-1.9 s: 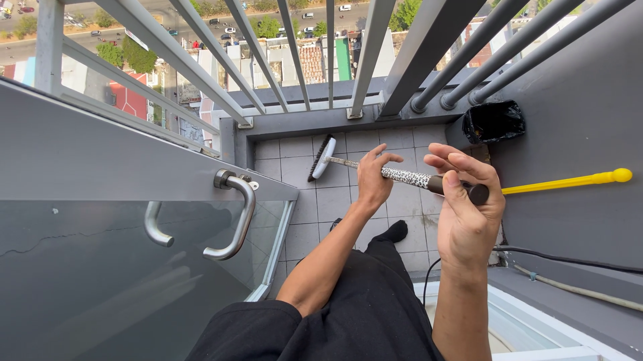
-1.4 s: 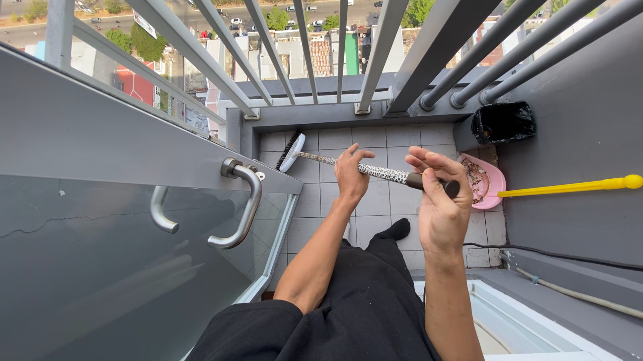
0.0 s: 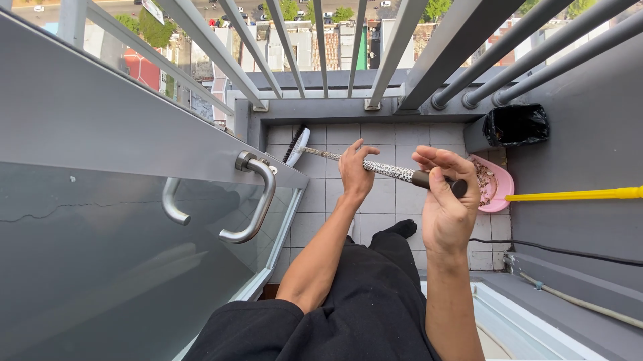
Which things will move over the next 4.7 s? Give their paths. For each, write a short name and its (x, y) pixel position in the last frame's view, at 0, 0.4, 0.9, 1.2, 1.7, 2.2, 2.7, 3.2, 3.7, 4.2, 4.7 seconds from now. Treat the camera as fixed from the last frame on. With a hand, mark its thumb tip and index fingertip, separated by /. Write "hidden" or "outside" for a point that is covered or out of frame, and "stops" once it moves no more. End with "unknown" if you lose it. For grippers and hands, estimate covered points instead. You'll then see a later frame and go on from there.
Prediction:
broom with black-and-white patterned handle: (369, 165) (352, 162) (386, 162) (410, 167) (419, 170) (473, 176) (536, 183) (591, 186) (579, 176) (541, 172) (530, 172)
left hand: (369, 169)/(377, 153) (351, 164)/(357, 151) (386, 166)/(391, 150) (406, 172)/(418, 155) (411, 174)/(421, 160) (453, 177)/(465, 165) (500, 183)/(517, 171) (546, 190)/(567, 175) (527, 180)/(553, 166) (495, 175)/(513, 163) (496, 177)/(500, 159)
right hand: (435, 171)/(441, 153) (403, 166)/(402, 151) (440, 164)/(446, 147) (474, 171)/(482, 155) (502, 181)/(508, 167) (565, 189)/(574, 174) outside outside outside outside (641, 173)/outside

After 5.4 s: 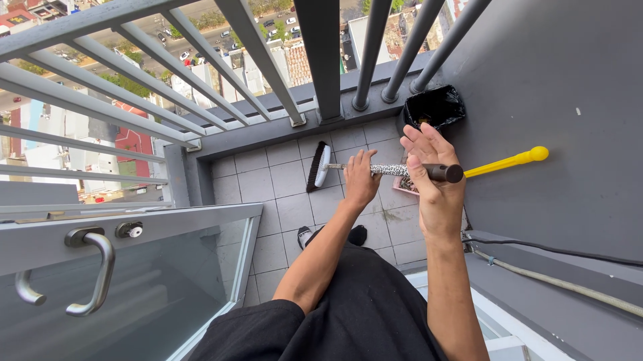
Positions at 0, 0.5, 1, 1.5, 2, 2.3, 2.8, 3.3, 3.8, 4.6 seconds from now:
broom with black-and-white patterned handle: (376, 169) (415, 166) (416, 165) (379, 170) (400, 176) (415, 177) (419, 178) (373, 177) (376, 179) (370, 171)
left hand: (381, 173)/(374, 150) (420, 163)/(411, 147) (413, 171)/(426, 155) (375, 174)/(386, 160) (396, 181)/(407, 163) (419, 180)/(425, 165) (420, 179)/(434, 167) (369, 180)/(382, 165) (374, 181)/(384, 165) (370, 176)/(380, 162)
right hand: (410, 156)/(423, 126) (423, 168)/(426, 141) (473, 157)/(488, 135) (430, 165)/(436, 147) (435, 173)/(446, 154) (432, 179)/(436, 165) (458, 180)/(472, 166) (418, 179)/(425, 170) (405, 189)/(407, 180) (400, 180)/(404, 174)

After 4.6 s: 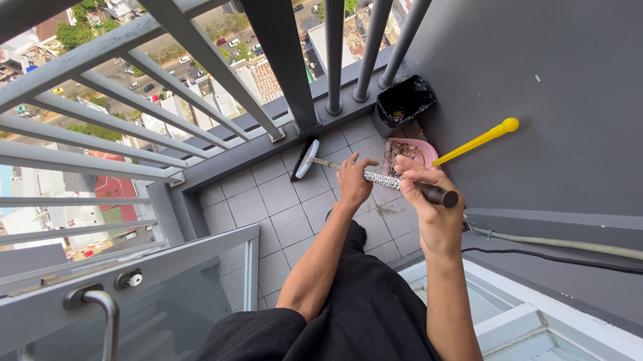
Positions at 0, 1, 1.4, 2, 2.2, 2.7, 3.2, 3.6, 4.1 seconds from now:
broom with black-and-white patterned handle: (370, 175) (397, 164) (391, 165) (411, 167) (402, 164) (382, 162) (402, 172) (398, 166) (426, 177)
left hand: (369, 179)/(376, 163) (393, 174)/(408, 157) (391, 171)/(398, 159) (406, 179)/(424, 164) (399, 175)/(414, 161) (385, 171)/(391, 158) (400, 185)/(422, 161) (397, 174)/(409, 157) (417, 181)/(428, 167)
right hand: (403, 181)/(406, 176) (447, 168)/(457, 163) (419, 170)/(425, 160) (451, 168)/(464, 157) (445, 165)/(458, 155) (412, 167)/(420, 156) (435, 175)/(447, 163) (435, 177)/(446, 166) (470, 182)/(476, 171)

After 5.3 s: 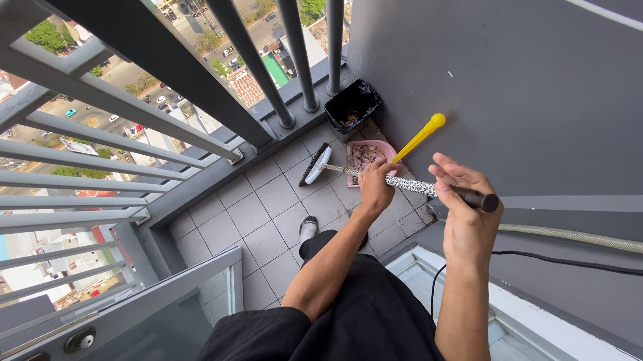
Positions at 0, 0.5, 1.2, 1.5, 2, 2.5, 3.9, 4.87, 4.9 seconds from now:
broom with black-and-white patterned handle: (391, 180) (404, 183) (410, 183) (385, 179) (365, 180) (399, 185) (362, 184) (357, 177) (354, 177)
left hand: (388, 184)/(399, 167) (404, 187)/(414, 170) (404, 190)/(424, 171) (388, 183)/(397, 166) (373, 180)/(373, 167) (401, 186)/(411, 171) (370, 181)/(372, 167) (376, 176)/(375, 162) (374, 176)/(372, 162)
right hand: (440, 184)/(448, 169) (440, 187)/(446, 171) (462, 186)/(475, 171) (429, 184)/(438, 171) (397, 187)/(399, 177) (423, 191)/(427, 180) (385, 193)/(385, 182) (387, 179)/(393, 161) (384, 178)/(391, 160)

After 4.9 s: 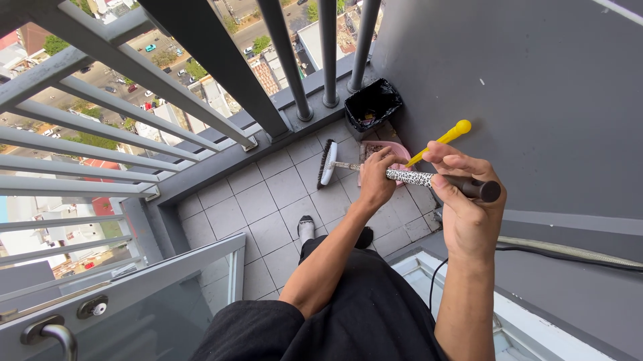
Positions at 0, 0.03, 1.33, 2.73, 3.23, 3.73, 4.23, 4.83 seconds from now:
broom with black-and-white patterned handle: (392, 174) (389, 174) (312, 168) (288, 169) (253, 177) (226, 191) (236, 192) (237, 192)
left hand: (405, 177)/(405, 162) (403, 176)/(403, 161) (323, 175)/(328, 157) (314, 175)/(316, 147) (280, 178)/(283, 150) (254, 190)/(253, 183) (268, 186)/(267, 182) (269, 188)/(270, 179)
right hand: (436, 178)/(449, 160) (433, 177)/(446, 159) (317, 156)/(328, 134) (254, 162)/(259, 133) (230, 163)/(231, 144) (208, 179)/(206, 168) (201, 188)/(199, 173) (213, 188)/(209, 174)

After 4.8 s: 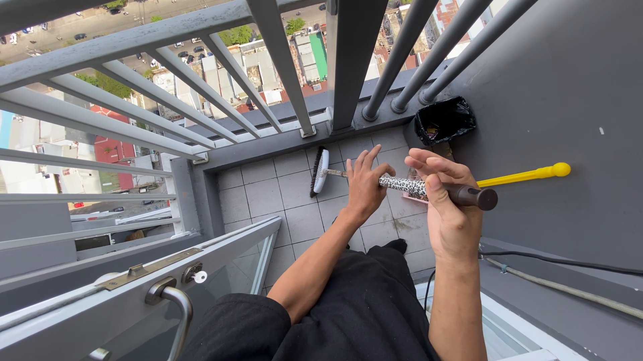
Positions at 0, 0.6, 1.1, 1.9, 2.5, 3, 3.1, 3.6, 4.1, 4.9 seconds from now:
broom with black-and-white patterned handle: (386, 182) (366, 181) (391, 179) (361, 183) (348, 191) (354, 188) (359, 187) (405, 183) (432, 185) (334, 193)
left hand: (384, 182)/(391, 174) (361, 181)/(372, 163) (385, 178)/(397, 160) (357, 186)/(368, 164) (346, 195)/(353, 173) (351, 191)/(356, 171) (356, 188)/(361, 170) (401, 183)/(405, 165) (426, 187)/(434, 165) (338, 195)/(343, 174)
right hand: (430, 178)/(432, 163) (405, 174)/(404, 160) (420, 175)/(421, 162) (407, 177)/(416, 138) (378, 185)/(386, 148) (385, 182)/(390, 147) (388, 181)/(392, 147) (432, 183)/(435, 143) (467, 191)/(473, 152) (368, 194)/(368, 164)

